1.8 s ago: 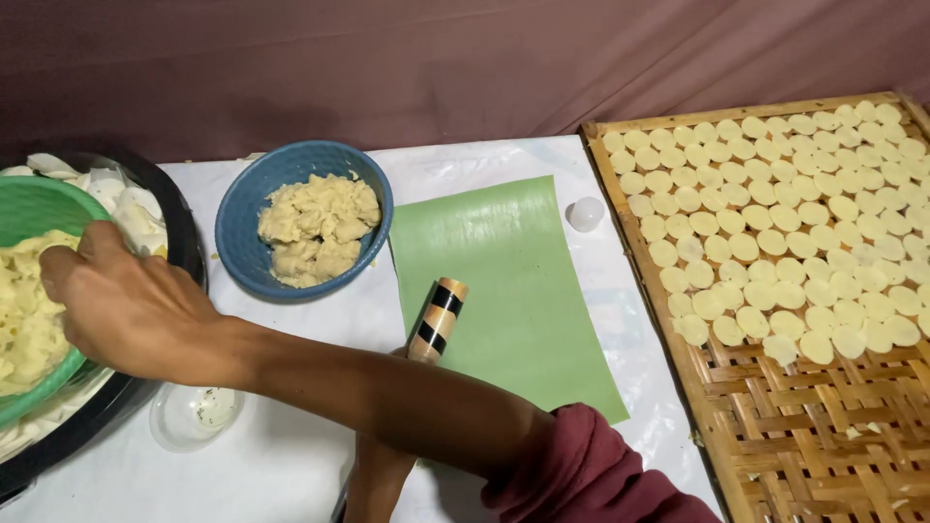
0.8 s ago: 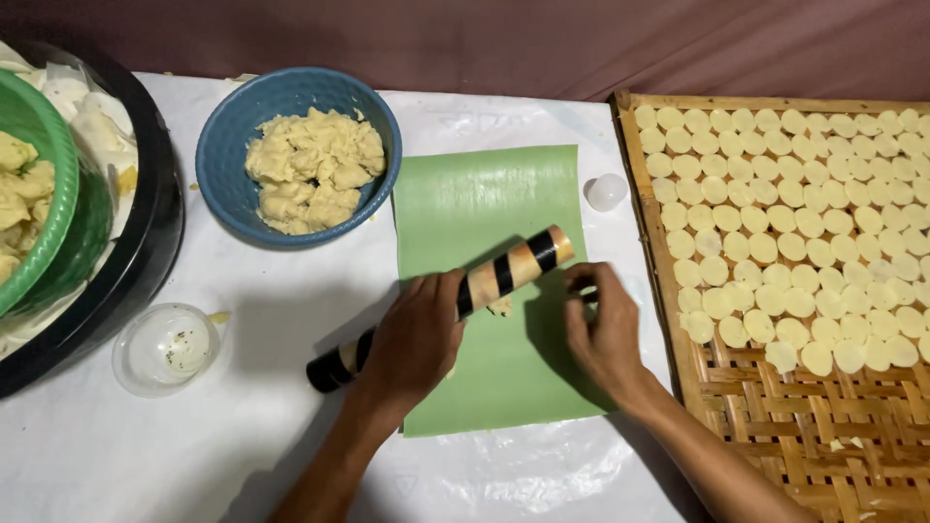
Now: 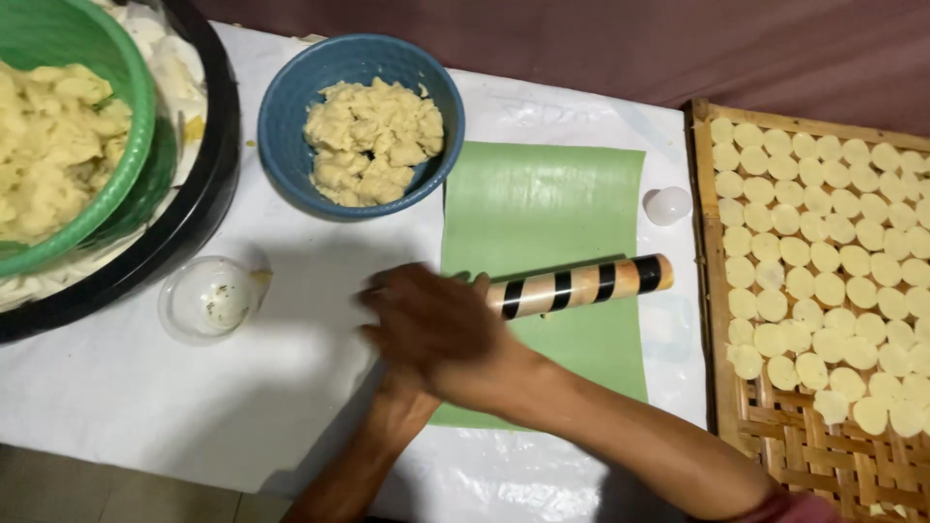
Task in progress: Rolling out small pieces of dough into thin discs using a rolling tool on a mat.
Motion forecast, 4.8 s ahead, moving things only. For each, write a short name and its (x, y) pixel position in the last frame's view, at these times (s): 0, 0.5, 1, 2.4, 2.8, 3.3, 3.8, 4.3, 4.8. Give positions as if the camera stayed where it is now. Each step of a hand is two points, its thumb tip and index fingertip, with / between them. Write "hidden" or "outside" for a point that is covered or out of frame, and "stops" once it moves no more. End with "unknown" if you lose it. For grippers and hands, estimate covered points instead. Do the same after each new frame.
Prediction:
black-striped rolling pin: (520, 298) (510, 304) (513, 296) (567, 219) (527, 189) (574, 188) (536, 299) (537, 275) (533, 305)
small clear plastic cup: (209, 299) (295, 252) (310, 251) stops
small piece of pale dough: hidden hidden hidden hidden hidden (567, 300) (561, 292) (554, 283) (554, 283)
left hand: (488, 321)/(465, 307) (465, 332)/(464, 282) (459, 322)/(448, 266) (560, 341)/(540, 263) (578, 140)/(547, 143) (563, 256)/(523, 221) (535, 317)/(548, 279) (548, 261)/(534, 211) (495, 325)/(523, 288)
right hand: (374, 329)/(369, 300) (318, 302)/(329, 310) (327, 281)/(332, 286) (529, 239)/(559, 229) (512, 303)/(541, 281) (558, 329)/(571, 299) (585, 295)/(592, 266) (589, 247)/(594, 204) (585, 324)/(590, 275)

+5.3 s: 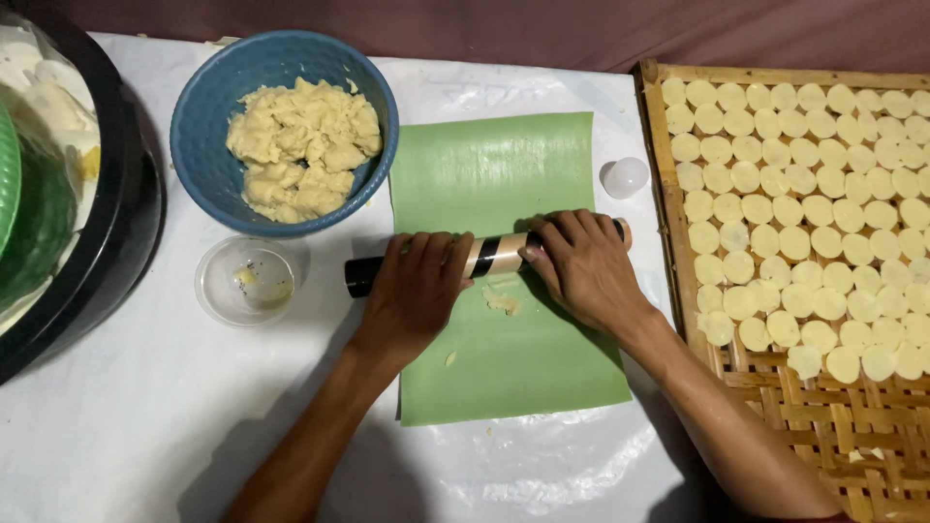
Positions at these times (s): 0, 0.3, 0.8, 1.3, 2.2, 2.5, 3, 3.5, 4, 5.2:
black-striped rolling pin: (488, 256) (491, 266) (490, 239) (490, 241) (491, 225) (493, 230) (498, 257) (498, 288) (494, 266) (507, 302)
left hand: (469, 277)/(471, 235) (471, 276)/(478, 239) (483, 219)/(461, 169) (485, 227)/(458, 182) (484, 224)/(466, 172) (460, 255)/(466, 212) (481, 235)/(459, 194) (484, 287)/(464, 240) (465, 296)/(460, 246) (494, 308)/(471, 252)
right hand: (527, 251)/(533, 228) (521, 271)/(527, 234) (525, 193)/(532, 155) (526, 204)/(537, 163) (531, 178)/(542, 141) (538, 174)/(554, 138) (529, 231)/(545, 180) (537, 294)/(540, 241) (539, 210)/(550, 176) (523, 258)/(541, 205)

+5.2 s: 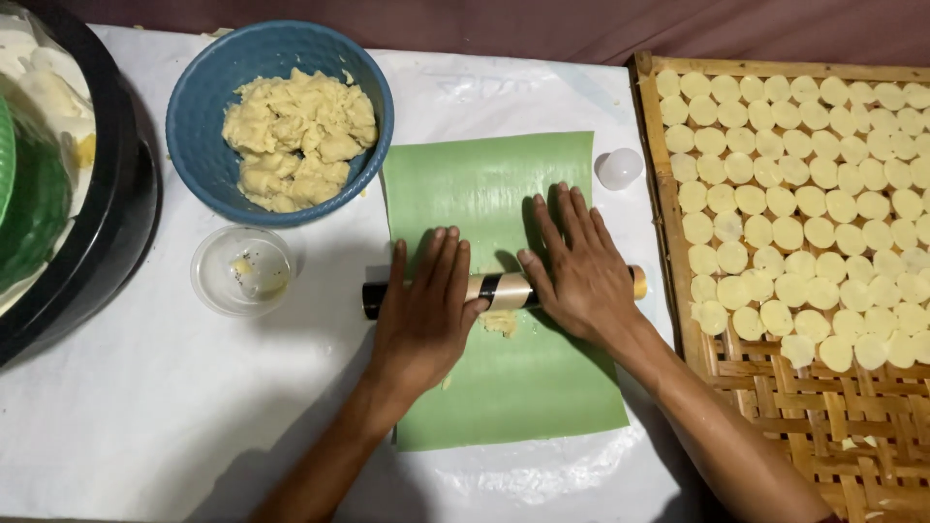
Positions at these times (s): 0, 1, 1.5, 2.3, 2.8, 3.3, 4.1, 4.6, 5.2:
black-striped rolling pin: (503, 292) (502, 300) (503, 313) (504, 275) (496, 255) (503, 283) (502, 318) (499, 273) (503, 290)
green leaf mat: (500, 286) (500, 286) (500, 286) (498, 285) (498, 219) stops
left hand: (490, 298)/(466, 242) (477, 261)/(450, 210) (482, 326)/(469, 278) (462, 306)/(454, 266) (472, 274)/(455, 230) (469, 293)/(459, 244) (477, 259)/(450, 214) (475, 266)/(455, 218) (460, 310)/(479, 272)
right hand: (519, 248)/(537, 196) (519, 227)/(543, 185) (511, 323)/(529, 258) (508, 443)/(497, 392) (515, 212)/(523, 180) (508, 294)/(528, 233) (504, 311)/(528, 242) (509, 295)/(516, 252) (530, 287)/(544, 236)

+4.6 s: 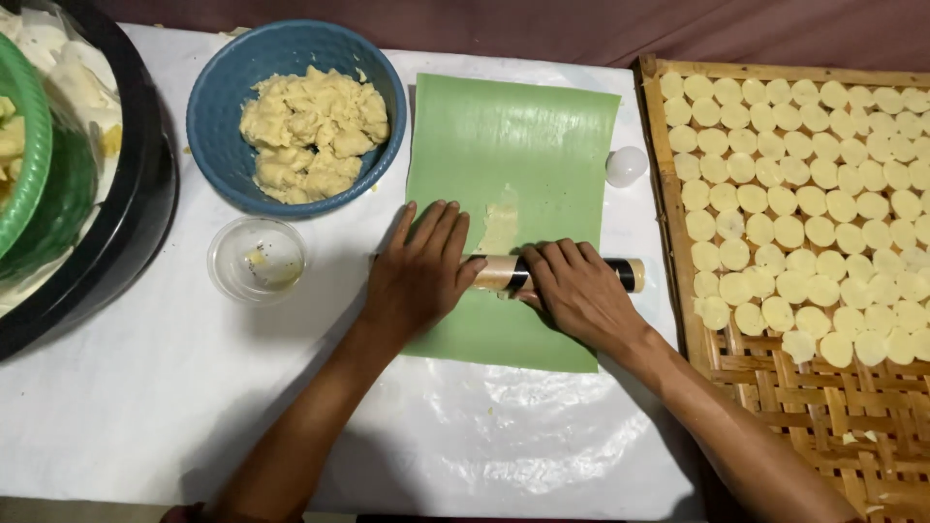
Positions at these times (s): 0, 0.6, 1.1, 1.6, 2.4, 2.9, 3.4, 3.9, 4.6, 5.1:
black-striped rolling pin: (509, 273) (513, 289) (508, 321) (505, 264) (515, 306) (512, 296) (509, 257) (515, 318) (510, 252) (509, 254)
left hand: (485, 265)/(466, 218) (470, 308)/(490, 271) (479, 364)/(472, 327) (459, 288)/(463, 246) (481, 331)/(475, 274) (487, 310)/(468, 254) (490, 247)/(465, 195) (486, 334)/(478, 281) (458, 300)/(449, 254) (460, 299)/(452, 255)
right hand: (518, 294)/(526, 253) (540, 286)/(553, 237) (560, 370)/(548, 336) (546, 262)/(556, 245) (541, 341)/(551, 282) (539, 316)/(545, 262) (529, 246)/(544, 192) (540, 320)/(543, 279) (515, 301)/(521, 306) (518, 300)/(524, 301)

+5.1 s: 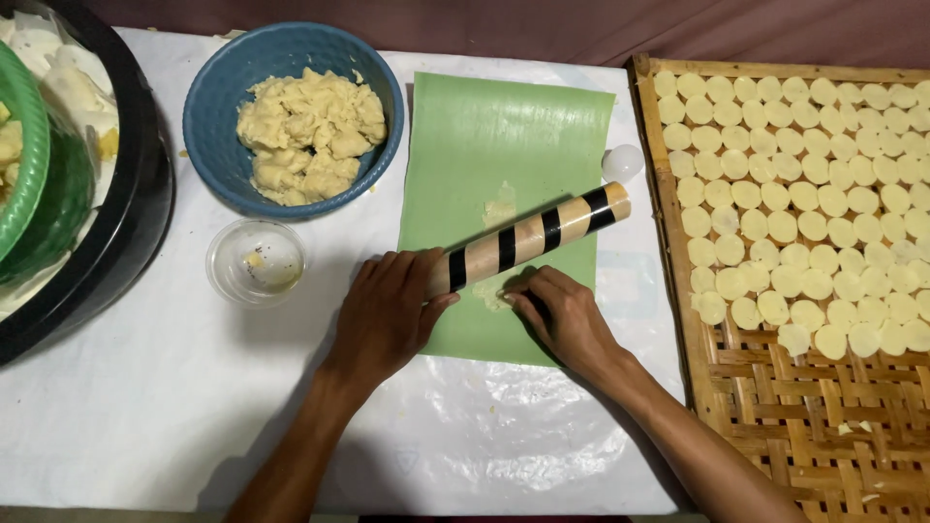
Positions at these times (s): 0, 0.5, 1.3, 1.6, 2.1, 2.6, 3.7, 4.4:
black-striped rolling pin: (498, 251) (497, 304) (498, 311) (484, 268) (494, 323) (486, 302) (439, 286) (437, 283)
green leaf mat: (503, 216) (503, 216) (503, 216) (503, 216) (489, 221) (493, 236) (478, 215) (478, 215)
left hand: (450, 297)/(442, 253) (466, 321)/(459, 283) (475, 348)/(453, 286) (471, 249)/(438, 196) (462, 355)/(451, 343) (455, 346)/(433, 308) (427, 324)/(399, 291) (425, 321)/(397, 289)
right hand: (509, 297)/(515, 298) (533, 292)/(530, 253) (538, 336)/(546, 272) (498, 329)/(507, 257) (522, 389)/(543, 374) (567, 384)/(560, 367) (346, 135)/(349, 132) (342, 139)/(337, 137)

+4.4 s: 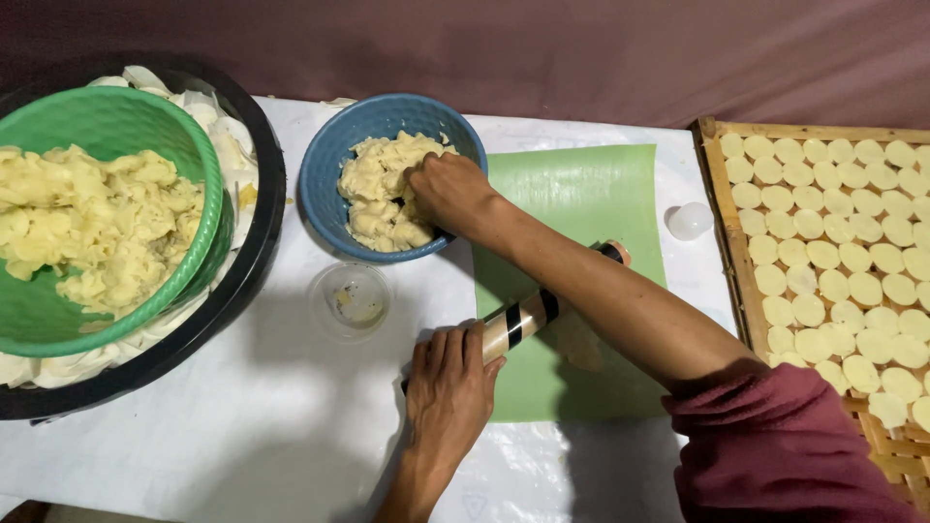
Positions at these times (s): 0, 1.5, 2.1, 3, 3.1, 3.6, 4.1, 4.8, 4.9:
black-striped rolling pin: (516, 321) (524, 292) (530, 275) (576, 310) (577, 308) (580, 324) (574, 295) stops
small piece of pale dough: hidden (620, 361) (590, 343) hidden hidden hidden (581, 328) stops
left hand: (503, 356)/(478, 324) (497, 341)/(474, 309) (500, 334)/(474, 301) (542, 336)/(552, 293) (544, 338)/(552, 297) (560, 336)/(559, 298) (552, 256)/(528, 219) (548, 270)/(526, 231) (551, 274)/(529, 232)
right hand: (428, 186)/(423, 184) (626, 371)/(612, 355) (587, 351)/(590, 334) (609, 277)/(623, 284) (609, 281)/(617, 282) (610, 296)/(602, 259) (609, 230)/(620, 221) (597, 241)/(614, 200) (596, 245)/(615, 203)

